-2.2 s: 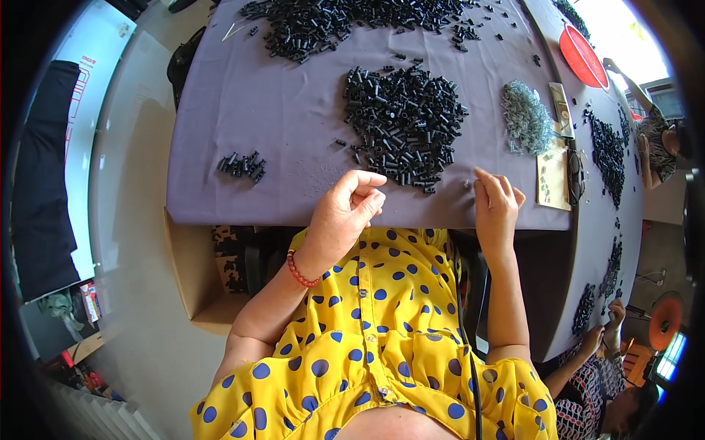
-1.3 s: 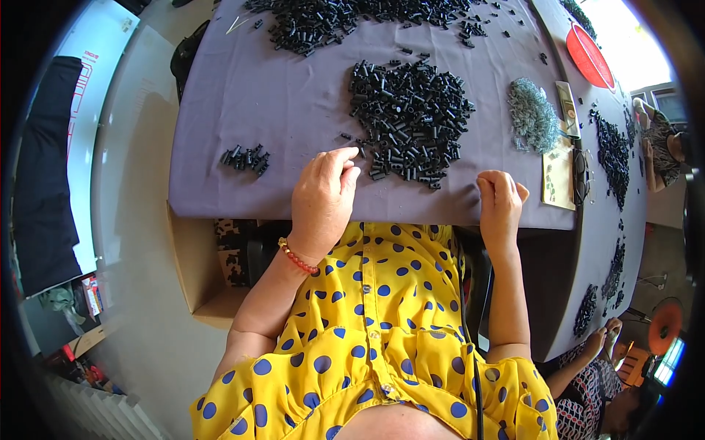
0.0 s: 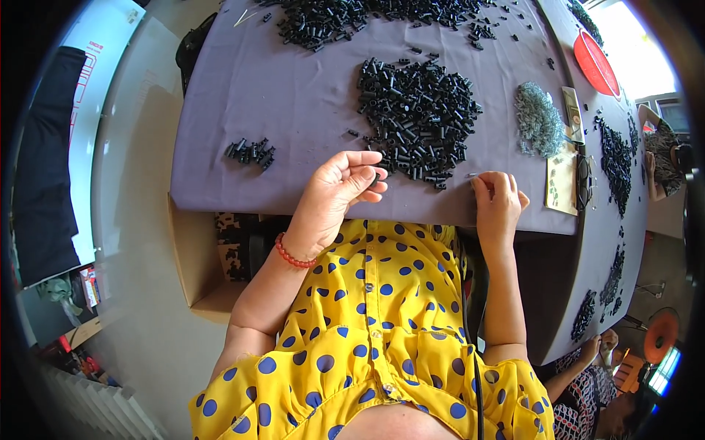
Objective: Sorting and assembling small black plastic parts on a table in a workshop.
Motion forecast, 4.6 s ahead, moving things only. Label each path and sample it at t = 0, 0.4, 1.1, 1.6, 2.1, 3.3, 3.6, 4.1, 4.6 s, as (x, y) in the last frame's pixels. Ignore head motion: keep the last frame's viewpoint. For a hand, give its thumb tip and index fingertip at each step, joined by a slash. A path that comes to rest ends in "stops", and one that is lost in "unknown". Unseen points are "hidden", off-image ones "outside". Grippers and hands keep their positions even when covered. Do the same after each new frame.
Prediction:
small black plastic tube: (374, 178) (403, 193) (411, 203) (412, 201) (407, 201) (405, 202) (396, 190) (401, 192) (403, 194)
small black plastic cap piece: hidden hidden hidden hidden hidden hidden (421, 170) (419, 186) (416, 190)
tiny metal spring: (477, 177) (441, 189) (418, 196) (417, 197) hidden hidden hidden hidden hidden
left hand: (370, 169)/(378, 157) (394, 187)/(405, 176) (404, 199)/(408, 191) (404, 200)/(407, 191) (401, 196)/(403, 187) (400, 198)/(400, 190) (393, 187)/(394, 178) stops
right hand: (479, 179)/(483, 179) (446, 192)/(449, 190) (423, 194)/(422, 189) (420, 196)/(420, 193) (414, 206)/(411, 197) (412, 144)/(417, 140) (431, 153)/(432, 151) (423, 190)/(415, 175) (422, 192)/(416, 181)

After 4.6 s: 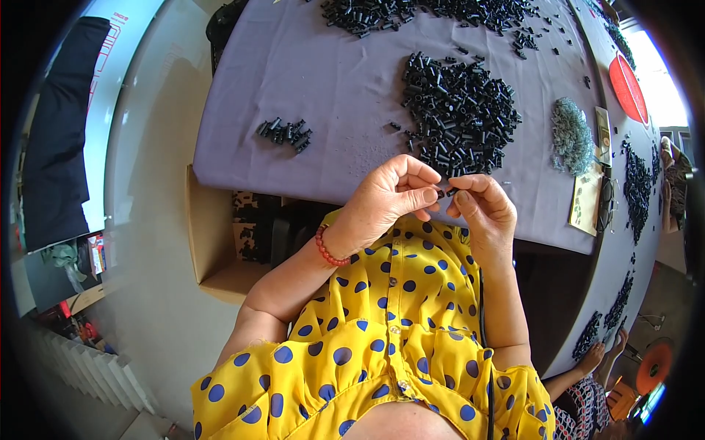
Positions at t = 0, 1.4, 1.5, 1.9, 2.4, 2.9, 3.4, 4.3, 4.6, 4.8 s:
small black plastic tube: (439, 194) (442, 198) (442, 198) (443, 199) (439, 194) (438, 194) (438, 195) (443, 203) (441, 199) (384, 172)
left hand: (433, 190)/(436, 181) (435, 196)/(437, 184) (435, 196)/(437, 184) (436, 197)/(435, 185) (433, 191)/(433, 179) (430, 188)/(433, 176) (430, 191)/(434, 177) (437, 194)/(449, 191) (437, 189)/(446, 183) (423, 178)/(421, 158)
right hand: (458, 194)/(452, 182) (452, 196)/(450, 187) (453, 196)/(449, 189) (455, 196)/(451, 191) (449, 197)/(449, 181) (436, 203)/(441, 179) (431, 204)/(444, 177) (433, 211)/(445, 190) (430, 210)/(443, 187) (445, 199)/(451, 173)

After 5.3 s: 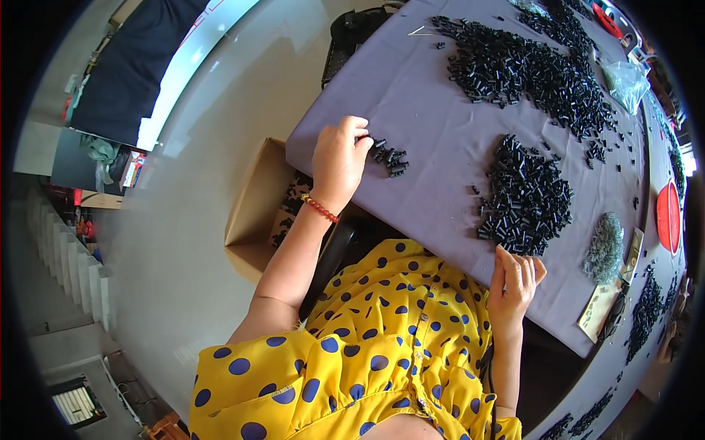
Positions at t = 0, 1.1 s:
left hand: (369, 140)/(364, 126) (494, 215)/(509, 204)
right hand: (502, 258)/(501, 249) (502, 277)/(506, 265)

